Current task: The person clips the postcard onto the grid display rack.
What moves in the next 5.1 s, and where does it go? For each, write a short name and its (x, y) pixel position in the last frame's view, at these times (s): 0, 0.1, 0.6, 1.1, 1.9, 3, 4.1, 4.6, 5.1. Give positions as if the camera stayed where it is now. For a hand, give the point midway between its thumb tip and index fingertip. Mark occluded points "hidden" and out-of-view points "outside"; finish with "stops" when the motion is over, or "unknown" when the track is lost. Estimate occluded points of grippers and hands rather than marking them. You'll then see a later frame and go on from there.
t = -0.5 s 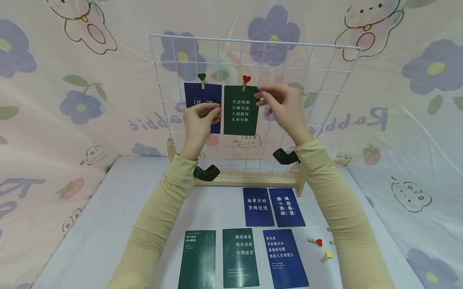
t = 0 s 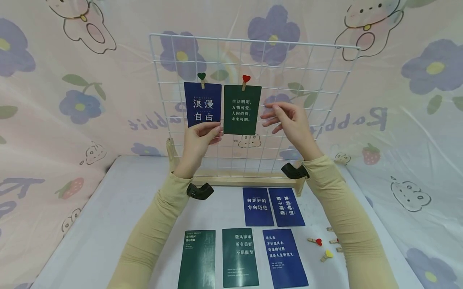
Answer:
left hand: (221, 126) (222, 131) (223, 151) (226, 170) (240, 189) (246, 192) stops
right hand: (271, 105) (273, 109) (280, 133) (289, 158) (295, 184) (298, 203) (304, 207) (307, 208) (328, 210)

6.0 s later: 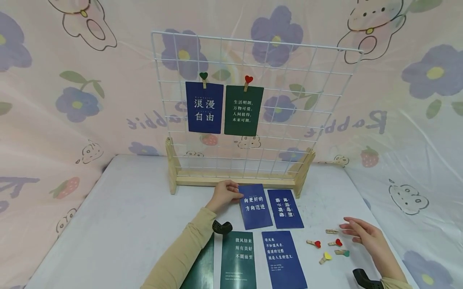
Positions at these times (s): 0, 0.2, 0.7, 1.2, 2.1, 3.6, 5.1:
blue postcard with two horizontal text lines: (255, 206) (253, 204) (249, 197) (247, 195) (246, 195) (246, 190) (258, 162)
wooden clip with white heart: (333, 232) (333, 232) (333, 232) (333, 231) (333, 232) (320, 209) (303, 166)
left hand: (243, 193) (242, 191) (237, 185) (236, 184) (236, 184) (235, 178) (248, 150)
right hand: (351, 221) (354, 221) (348, 226) (342, 225) (338, 230) (326, 204) (308, 163)

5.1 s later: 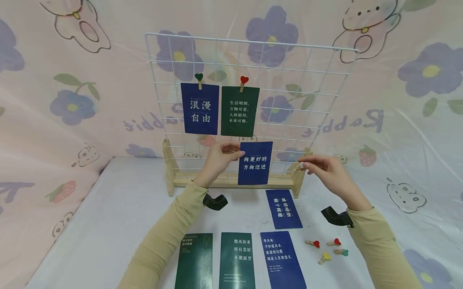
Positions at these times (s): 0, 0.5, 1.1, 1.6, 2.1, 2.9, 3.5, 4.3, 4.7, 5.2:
blue postcard with two horizontal text lines: (255, 163) (260, 151) (266, 137) (271, 127) (273, 119) (274, 116) stops
wooden clip with white heart: (300, 166) (294, 151) (291, 130) (290, 112) (291, 98) (287, 88) (286, 88) (286, 86) (282, 90) (283, 90)
left hand: (245, 150) (251, 138) (256, 123) (261, 112) (263, 104) (265, 99) stops
right hand: (305, 163) (300, 146) (298, 123) (299, 106) (299, 91) (296, 78) (293, 78) (291, 75) stops

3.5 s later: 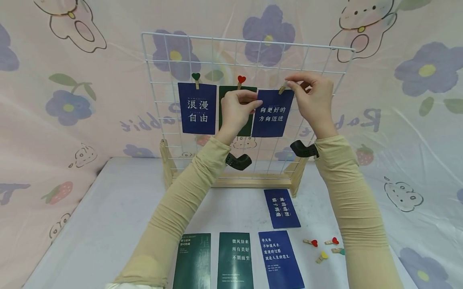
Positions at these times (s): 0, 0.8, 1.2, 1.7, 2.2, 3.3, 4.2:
left hand: (263, 97) (262, 97) (262, 96) (262, 97) (260, 100) (249, 127) (246, 181)
right hand: (290, 77) (288, 75) (285, 78) (285, 77) (290, 80) (298, 115) (312, 176)

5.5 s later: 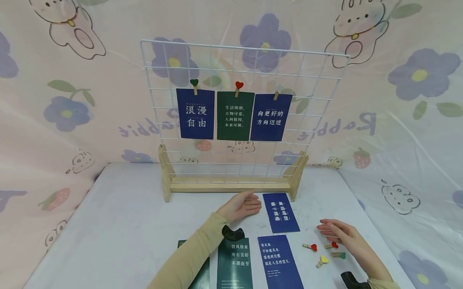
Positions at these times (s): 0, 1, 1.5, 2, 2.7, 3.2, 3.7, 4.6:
blue postcard with sideways text: (281, 213) (284, 212) (284, 212) (285, 214) (283, 214) (279, 212) (277, 210) (271, 209)
wooden clip with red heart: (310, 246) (310, 246) (310, 246) (310, 246) (310, 246) (311, 247) (310, 246) (315, 235)
left hand: (258, 196) (267, 198) (270, 202) (274, 206) (273, 205) (268, 203) (266, 201) (259, 199)
right hand: (326, 223) (327, 225) (325, 234) (322, 238) (319, 243) (317, 246) (316, 247) (321, 238)

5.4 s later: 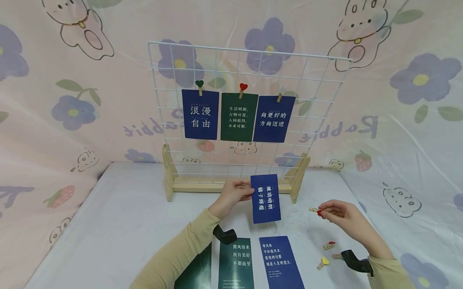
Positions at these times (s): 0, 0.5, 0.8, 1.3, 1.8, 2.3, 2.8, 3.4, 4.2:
blue postcard with sideways text: (265, 198) (273, 174) (281, 158) (289, 146) (297, 134) (300, 128) (305, 125) stops
wooden clip with red heart: (317, 211) (316, 186) (312, 170) (314, 147) (316, 127) (324, 112) (330, 100) (332, 97) (326, 97)
left hand: (256, 188) (264, 165) (272, 149) (281, 135) (289, 123) (292, 118) (298, 114) stops
right hand: (323, 212) (322, 186) (318, 170) (323, 145) (325, 125) (333, 108) (340, 95) (341, 90) (335, 90)

